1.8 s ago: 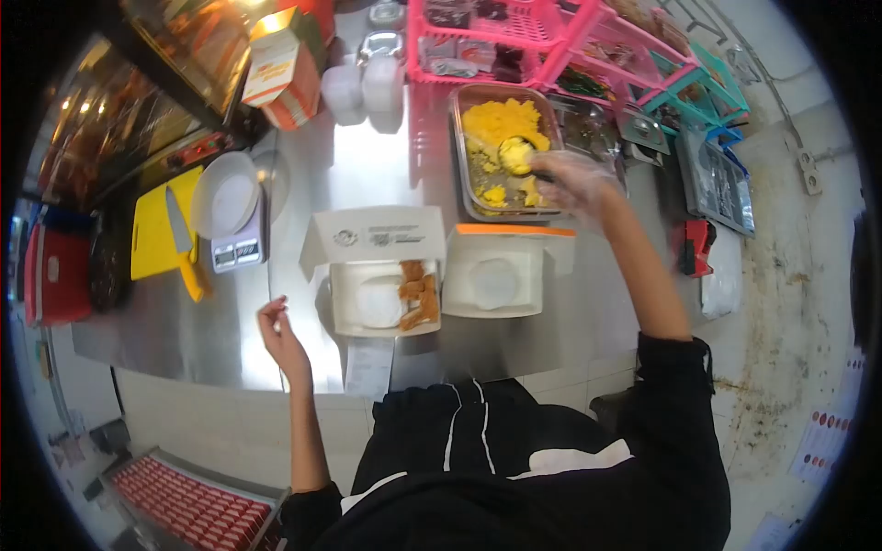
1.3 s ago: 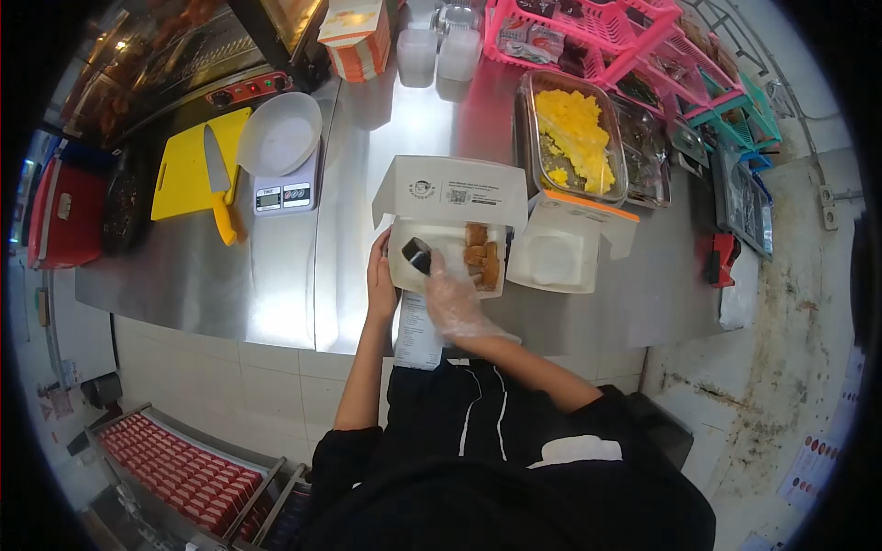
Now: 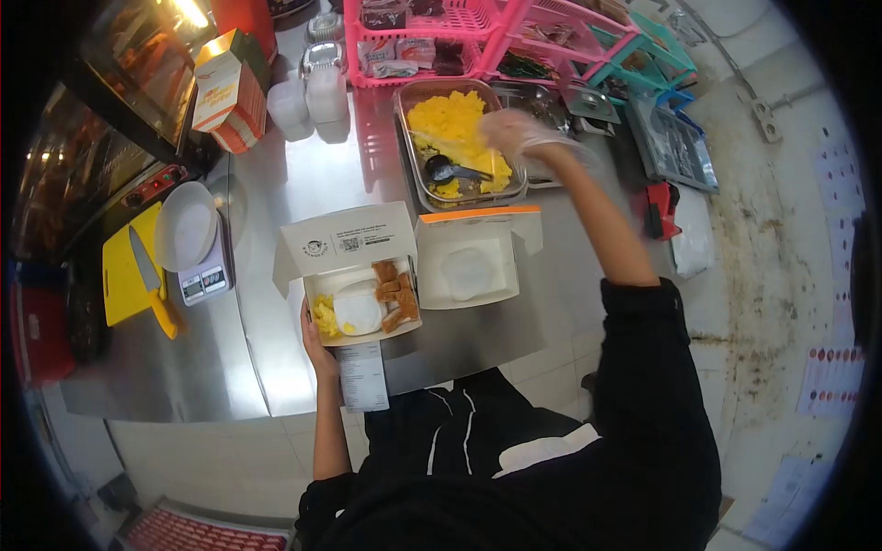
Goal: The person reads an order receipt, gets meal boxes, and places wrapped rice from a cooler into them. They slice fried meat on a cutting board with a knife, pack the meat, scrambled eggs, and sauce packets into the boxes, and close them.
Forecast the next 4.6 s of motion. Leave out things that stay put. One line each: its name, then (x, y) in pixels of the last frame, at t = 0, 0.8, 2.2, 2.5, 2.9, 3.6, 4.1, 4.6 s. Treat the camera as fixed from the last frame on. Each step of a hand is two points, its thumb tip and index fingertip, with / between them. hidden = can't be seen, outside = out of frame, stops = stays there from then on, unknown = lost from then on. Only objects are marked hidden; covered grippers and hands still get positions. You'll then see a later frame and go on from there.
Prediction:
large orange-lidded meal box: (358, 289) (373, 288) (373, 288) (373, 288) (373, 288) (384, 278) (369, 284) (369, 284)
green sauce packet: hidden hidden (395, 428) (381, 415) (387, 268) (364, 280) stops
green sauce packet: hidden hidden hidden hidden (589, 193) (466, 271) stops
left hand: (311, 322)/(310, 297) (319, 449)/(302, 428) (374, 429)/(374, 417) (360, 426)/(357, 416) (370, 284)/(377, 276) (388, 302)/(382, 282) (463, 312)/(461, 296) (625, 94)/(636, 91)
right hand: (487, 143)/(490, 143) (518, 125)/(519, 122) (510, 107)/(517, 102) (516, 86)/(516, 85) (605, 193)/(593, 192) (566, 258)/(565, 254) (631, 13)/(636, 23) (626, 11)/(632, 13)

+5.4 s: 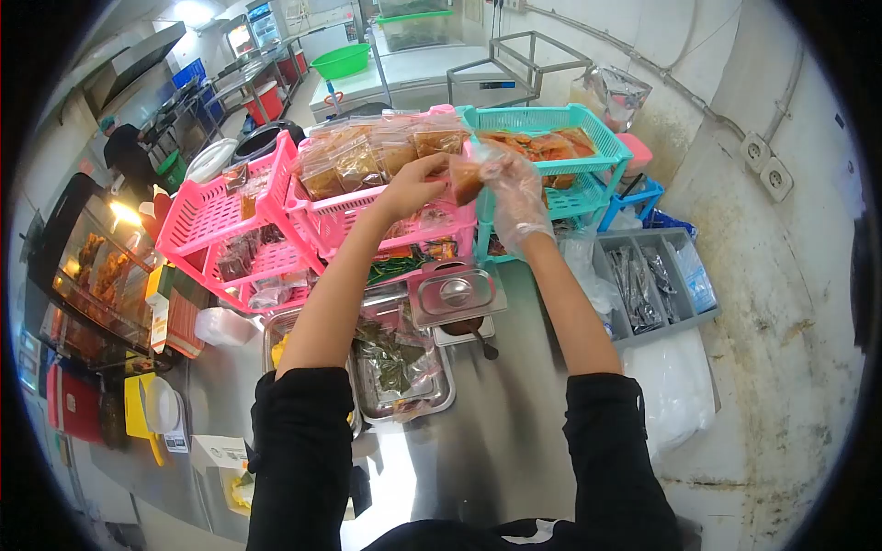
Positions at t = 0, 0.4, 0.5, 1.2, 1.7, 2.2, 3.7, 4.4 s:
large orange-lidded meal box: (237, 479) (237, 479) (237, 479) (237, 479) (237, 479) (237, 479) (237, 479) (250, 492)
brown sauce pouch: (466, 179) (513, 326) (505, 425) (313, 481) (330, 483) stops
brown sauce pouch: (438, 139) (417, 155) (350, 238) (218, 496) (266, 471) stops
left hand: (450, 174)/(459, 160) (389, 162)/(396, 152) (291, 234)/(312, 221) (200, 508)/(208, 499) (214, 522)/(211, 509) outside (136, 440)/(134, 429) (234, 507)/(229, 485)
right hand: (479, 172)/(487, 174) (515, 341)/(517, 315) (496, 431)/(494, 426) (315, 485)/(319, 480) outside/(268, 541) outside (152, 452)/(149, 442) outside/(433, 550)

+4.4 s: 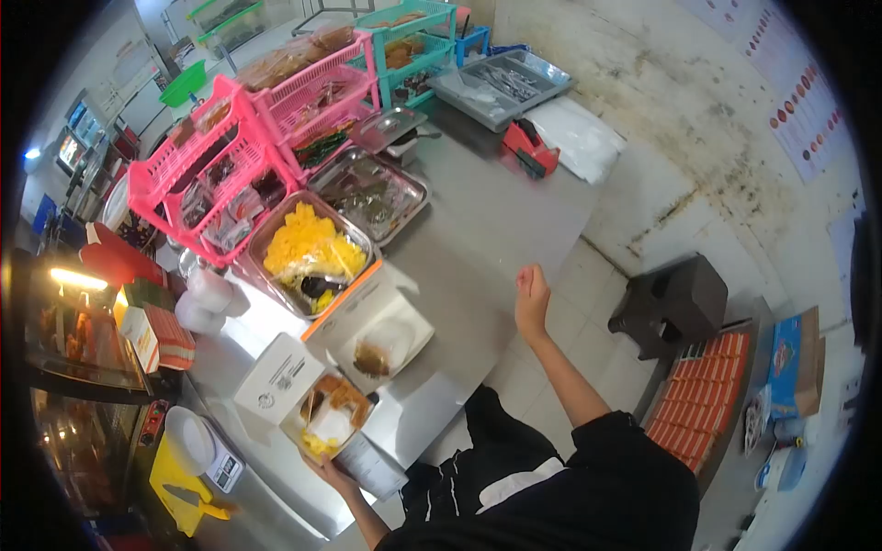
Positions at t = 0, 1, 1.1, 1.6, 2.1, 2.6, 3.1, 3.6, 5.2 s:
large orange-lidded meal box: (324, 409) (391, 310) stops
black pen: hidden hidden hidden hidden hidden (484, 15) (511, 321) (465, 373) (476, 360)
left hand: (321, 453)/(301, 441) (331, 430)/(326, 412) (341, 414)/(334, 399) (382, 367)/(370, 363) (415, 395)/(399, 394) (444, 373)/(419, 371) (447, 392)/(417, 368) stops
right hand: (521, 271)/(515, 275) (493, 74)/(491, 79) (484, 52)/(483, 51) (458, 28)/(459, 28) (455, 36)/(456, 28) (482, 16)/(491, 9) (504, 310)/(490, 325) (431, 357)/(434, 363) (436, 361)/(447, 366)

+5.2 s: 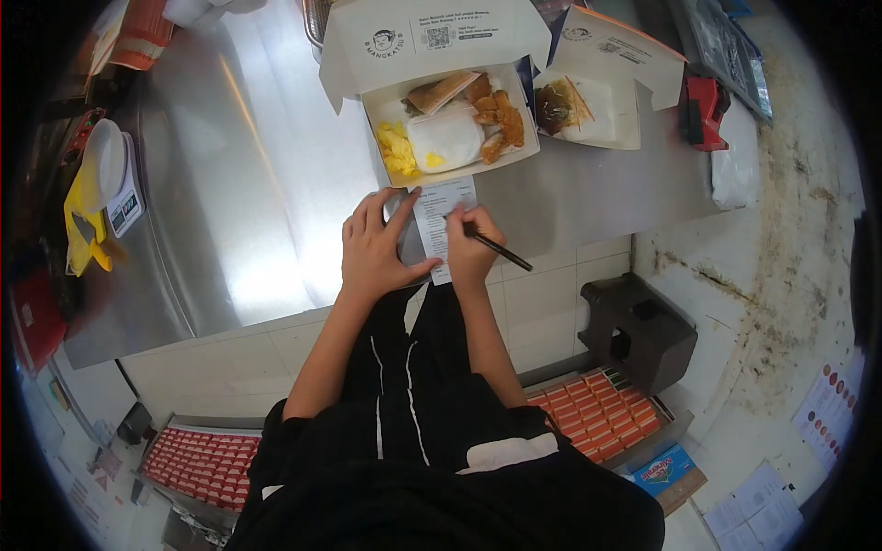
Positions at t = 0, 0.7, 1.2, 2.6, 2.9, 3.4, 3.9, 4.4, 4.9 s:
large orange-lidded meal box: (446, 113) (446, 113) (451, 108) (440, 159) (446, 162) (429, 138) (461, 132) stops
black pen: (491, 244) (621, 223) (630, 185) (630, 185) (630, 185) (630, 185) (630, 185) hidden hidden
left hand: (434, 260)/(417, 195) (415, 241)/(390, 194) (349, 47)/(347, 44) (347, 179)/(347, 129) (379, 219)/(366, 160) (420, 207)/(444, 182) (445, 189)/(450, 176) (469, 181)/(476, 158) (353, 404)/(349, 396)
right hand: (448, 209)/(456, 226) (593, 210)/(609, 211) (525, 179)/(529, 158) (529, 172)/(529, 133) (511, 209)/(525, 143) (490, 191)/(478, 159) (730, 159)/(745, 163) (696, 114)/(704, 124) (349, 382)/(386, 383)

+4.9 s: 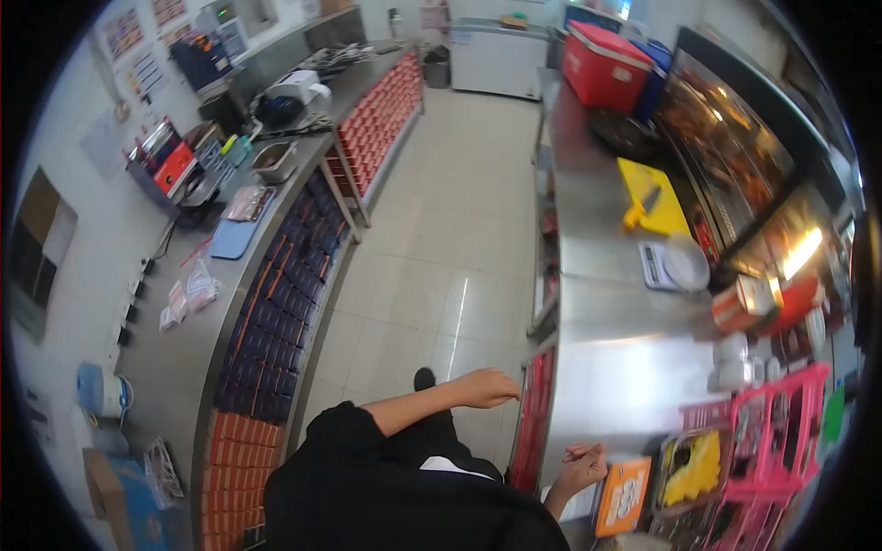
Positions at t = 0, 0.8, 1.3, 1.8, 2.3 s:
left hand: (508, 402)/(515, 401) (377, 180)/(381, 179) (352, 104)/(353, 104) (328, 98)/(328, 97) (319, 72)/(315, 75)
right hand: (604, 445)/(575, 454) (482, 150)/(483, 156) (336, 81)/(336, 81) (314, 87)/(314, 92) (301, 70)/(303, 71)

